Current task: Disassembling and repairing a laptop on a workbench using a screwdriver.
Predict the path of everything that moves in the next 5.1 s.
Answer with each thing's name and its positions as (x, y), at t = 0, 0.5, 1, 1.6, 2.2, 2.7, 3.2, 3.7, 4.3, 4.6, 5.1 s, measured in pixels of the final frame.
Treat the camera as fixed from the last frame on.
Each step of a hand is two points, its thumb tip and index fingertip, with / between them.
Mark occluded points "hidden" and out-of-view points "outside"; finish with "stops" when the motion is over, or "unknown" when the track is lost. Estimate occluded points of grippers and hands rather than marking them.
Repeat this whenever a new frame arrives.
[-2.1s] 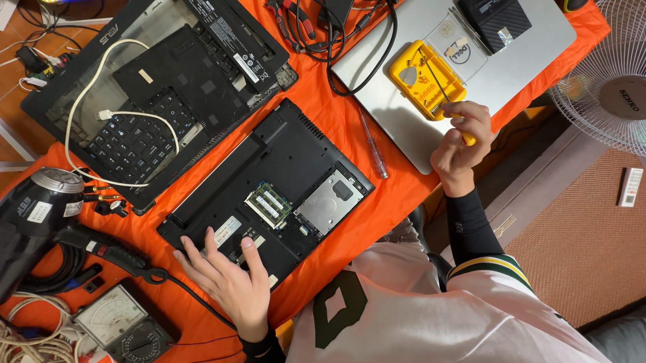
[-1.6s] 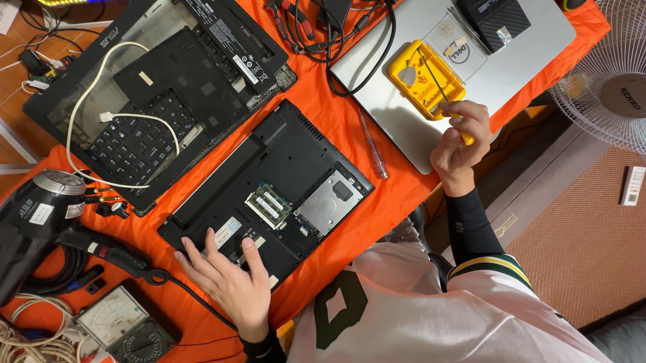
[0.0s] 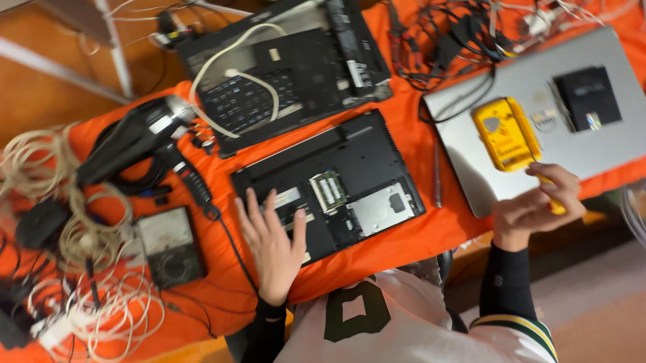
yellow-handled screwdriver: (540, 173) (507, 136) (472, 127) (435, 128) (432, 130) (431, 134) (430, 133) (431, 127) (427, 112) (415, 83) (397, 79)
right hand: (538, 190)/(548, 187) (525, 171)/(531, 160) (494, 147)/(496, 135) (447, 135)/(453, 130) (442, 140)/(448, 135) (441, 142)/(448, 137) (440, 138)/(447, 135) (443, 132)/(447, 129) (440, 113)/(443, 106) (425, 71)/(425, 67) (394, 68)/(397, 43)

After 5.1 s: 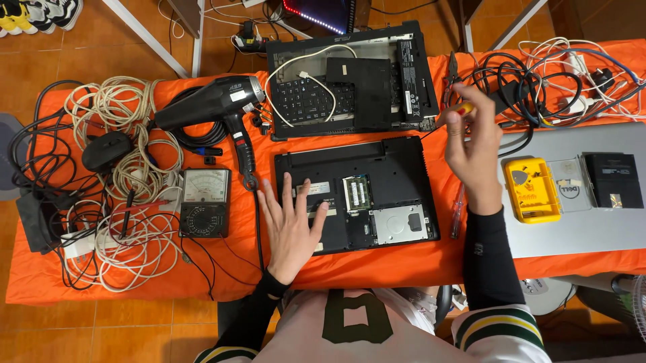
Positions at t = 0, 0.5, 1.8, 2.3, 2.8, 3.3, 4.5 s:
yellow-handled screwdriver: (450, 119) (437, 124) (429, 113) (428, 116) (432, 119) (431, 122) (428, 114)
black laptop with exposed RAM and drive bay: (356, 195) (348, 200) (339, 202) stops
left hand: (324, 208)/(304, 183) (316, 211)/(296, 187) (399, 190)/(390, 161) (397, 189)/(390, 157) (395, 191)/(388, 158) (393, 190)/(387, 155) (386, 184)/(384, 156)
right hand: (450, 109)/(459, 91) (441, 112)/(439, 99) (431, 103)/(432, 92) (423, 118)/(419, 99) (432, 119)/(426, 100) (432, 123)/(425, 103) (431, 113)/(423, 89)

